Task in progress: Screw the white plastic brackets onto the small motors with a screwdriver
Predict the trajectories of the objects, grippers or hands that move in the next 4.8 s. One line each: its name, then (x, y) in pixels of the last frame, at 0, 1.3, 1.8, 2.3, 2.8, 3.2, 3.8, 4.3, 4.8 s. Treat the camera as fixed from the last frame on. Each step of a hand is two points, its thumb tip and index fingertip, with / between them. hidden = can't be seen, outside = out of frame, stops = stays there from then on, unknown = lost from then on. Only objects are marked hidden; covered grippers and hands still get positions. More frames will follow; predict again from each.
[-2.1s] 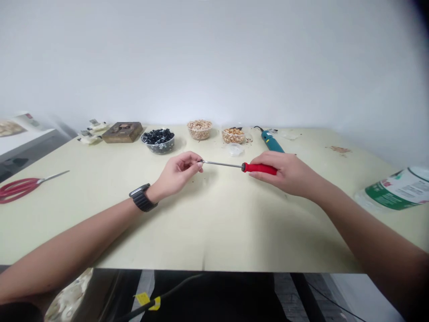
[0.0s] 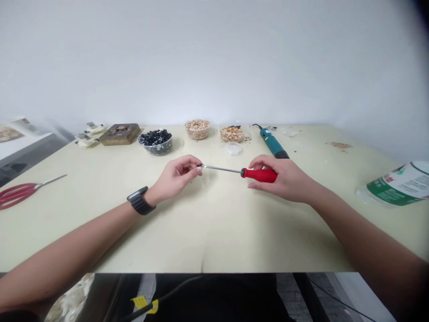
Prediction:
red-handled screwdriver: (245, 173) (247, 175) (249, 177) (243, 177) (232, 186) (232, 180) (231, 178) (238, 166) (237, 172)
small black clip: (199, 165) (201, 168) (202, 171) (216, 180) (225, 195) (225, 190) (227, 189) (232, 176) (230, 182)
left hand: (203, 168)/(201, 167) (206, 172)/(204, 170) (207, 175)/(205, 172) (218, 185)/(216, 182) (230, 200)/(226, 195) (230, 195)/(224, 192) (231, 196)/(223, 194) (192, 180)/(183, 157) (183, 184)/(184, 150)
right hand: (249, 183)/(252, 173) (250, 180)/(249, 182) (252, 184)/(254, 181) (239, 188)/(242, 183) (229, 205)/(229, 194) (226, 201)/(228, 191) (226, 195)/(227, 190) (231, 178)/(232, 177) (229, 184)/(230, 183)

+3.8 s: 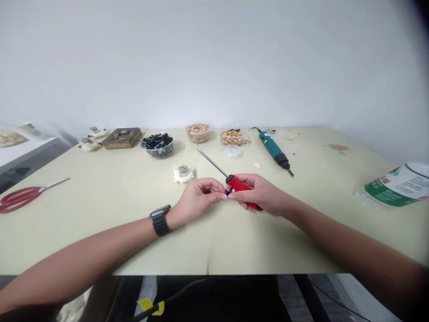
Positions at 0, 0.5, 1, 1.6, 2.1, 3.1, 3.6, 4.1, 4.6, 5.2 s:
red-handled screwdriver: (232, 181) (238, 169) (237, 174) (237, 173) (237, 175) (230, 188) (230, 189) (230, 190) (230, 190) (229, 186)
small motor with white plastic housing: (184, 174) (186, 173) (185, 172) (187, 171) (209, 187) (213, 193) (211, 192) (210, 190) (212, 191) (214, 189)
small black clip: (228, 191) (232, 179) (231, 184) (230, 183) (228, 186) (227, 196) (224, 194) hidden hidden hidden
left hand: (232, 198)/(224, 196) (193, 183)/(185, 160) (184, 187)/(185, 153) (194, 180)/(189, 166) (219, 195)/(210, 179) (227, 202)/(209, 186) (229, 203)/(209, 190) (227, 200)/(210, 190) (227, 199)/(219, 192) (225, 196)/(219, 180)
right hand: (227, 197)/(227, 192) (231, 180)/(232, 180) (230, 187)/(231, 185) (230, 185)/(231, 184) (229, 190)/(228, 184) (227, 201)/(227, 198) (225, 200)/(230, 200) (225, 201)/(231, 201) (226, 199)/(231, 198) (224, 196)/(231, 196)

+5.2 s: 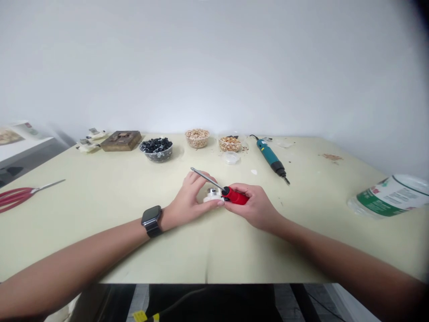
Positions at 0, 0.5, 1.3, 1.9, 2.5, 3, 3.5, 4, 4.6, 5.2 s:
red-handled screwdriver: (227, 192) (223, 194) (222, 196) (225, 195) (230, 189) (228, 191) (229, 189) (234, 181) (232, 187) (246, 188)
small motor with white plastic housing: (213, 195) (212, 197) (213, 198) (212, 200) (217, 204) (217, 198) (218, 206) (217, 202) stops
left hand: (223, 203)/(218, 186) (229, 202)/(220, 194) (221, 205)/(218, 196) (224, 213)/(223, 186) (223, 212)/(229, 198) (223, 216)/(231, 204) (224, 216)/(231, 201) (221, 210)/(228, 195) (219, 206)/(224, 190) (224, 210)/(227, 190)
right hand: (222, 202)/(229, 203) (223, 204)/(223, 202) (224, 204)/(224, 202) (220, 204)/(222, 199) (223, 204)/(225, 200) (226, 208)/(226, 204) (223, 211)/(226, 202) (231, 190)/(228, 187) (235, 190)/(233, 184) (222, 215)/(216, 187)

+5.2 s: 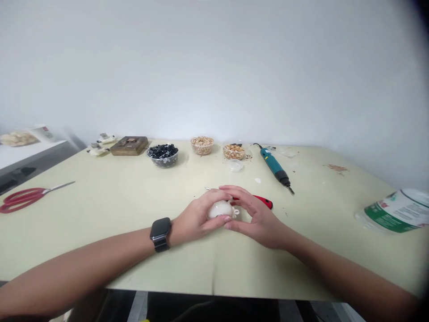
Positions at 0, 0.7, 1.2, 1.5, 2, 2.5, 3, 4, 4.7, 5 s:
small motor with white plastic housing: (221, 209) (223, 209) (224, 205) (226, 204) (228, 193) (223, 192) (223, 194) (225, 195) (223, 192) (222, 192)
small black clip: hidden hidden (222, 194) (221, 191) (219, 187) (212, 185) (210, 190) (210, 193) (208, 187) (207, 187)
left hand: (228, 219)/(231, 198) (228, 219)/(229, 197) (224, 211)/(225, 191) (224, 208)/(224, 189) (221, 194)/(223, 185) (211, 186)/(210, 187) (215, 197)/(210, 190) (213, 197)/(209, 194) (217, 193)/(209, 187) (216, 191)/(207, 188)
right hand: (226, 223)/(220, 195) (223, 224)/(216, 195) (222, 216)/(214, 191) (220, 212)/(215, 194) (228, 202)/(217, 185) (224, 199)/(210, 184) (227, 201)/(213, 189) (224, 200)/(213, 193) (218, 197)/(211, 185) (216, 198)/(210, 184)

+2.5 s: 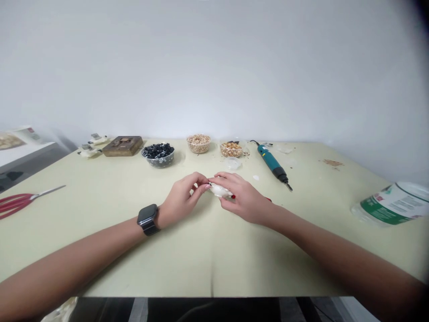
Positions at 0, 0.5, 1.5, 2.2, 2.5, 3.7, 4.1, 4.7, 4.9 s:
small black clip: (210, 184) (207, 189) (208, 192) (206, 186) (204, 186) (201, 190) (201, 199) (203, 196) (203, 196)
left hand: (209, 185)/(207, 186) (213, 196)/(207, 189) (211, 196)/(207, 193) (215, 192)/(206, 186) (214, 189)/(204, 187) (209, 192)/(201, 188) (206, 201)/(205, 199) (208, 198)/(203, 195) (210, 199)/(204, 196)
right hand: (222, 198)/(208, 183) (225, 200)/(210, 187) (222, 199)/(211, 191) (216, 196)/(208, 183) (214, 197)/(207, 183) (212, 211)/(211, 176) (245, 178)/(235, 161) (225, 198)/(220, 181) (217, 210)/(207, 193)

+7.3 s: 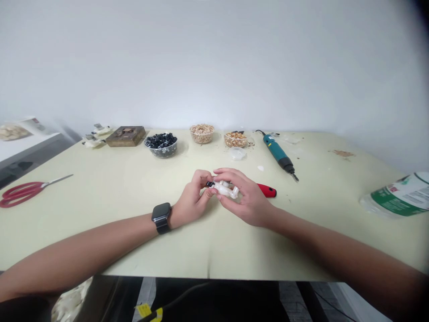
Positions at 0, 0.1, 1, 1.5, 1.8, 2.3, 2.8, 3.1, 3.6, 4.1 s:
red-handled screwdriver: (261, 189) (261, 189) (261, 189) (261, 189) (240, 184) (241, 180) (256, 159) (259, 163) (247, 176) (244, 179)
small motor with white plastic housing: (225, 189) (225, 189) (225, 189) (225, 188) (216, 173) (200, 156) (202, 161) (205, 180) (203, 189) (203, 193)
small black clip: (210, 183) (210, 184) (210, 185) (210, 183) (201, 171) (185, 155) (188, 155) (194, 165) (196, 171) (197, 174)
left hand: (215, 188)/(212, 183) (215, 188)/(212, 182) (216, 188)/(212, 183) (215, 187)/(211, 182) (208, 173)/(200, 171) (194, 156)/(185, 155) (195, 156)/(188, 155) (199, 169)/(196, 165) (199, 177)/(196, 173) (201, 177)/(199, 176)
right hand: (220, 195)/(214, 182) (220, 196)/(214, 182) (220, 194)/(214, 182) (221, 198)/(211, 180) (243, 185)/(246, 180) (248, 187)/(248, 187) (255, 164)/(256, 163) (255, 169)/(255, 165) (247, 182)/(244, 178) (246, 184)/(242, 180)

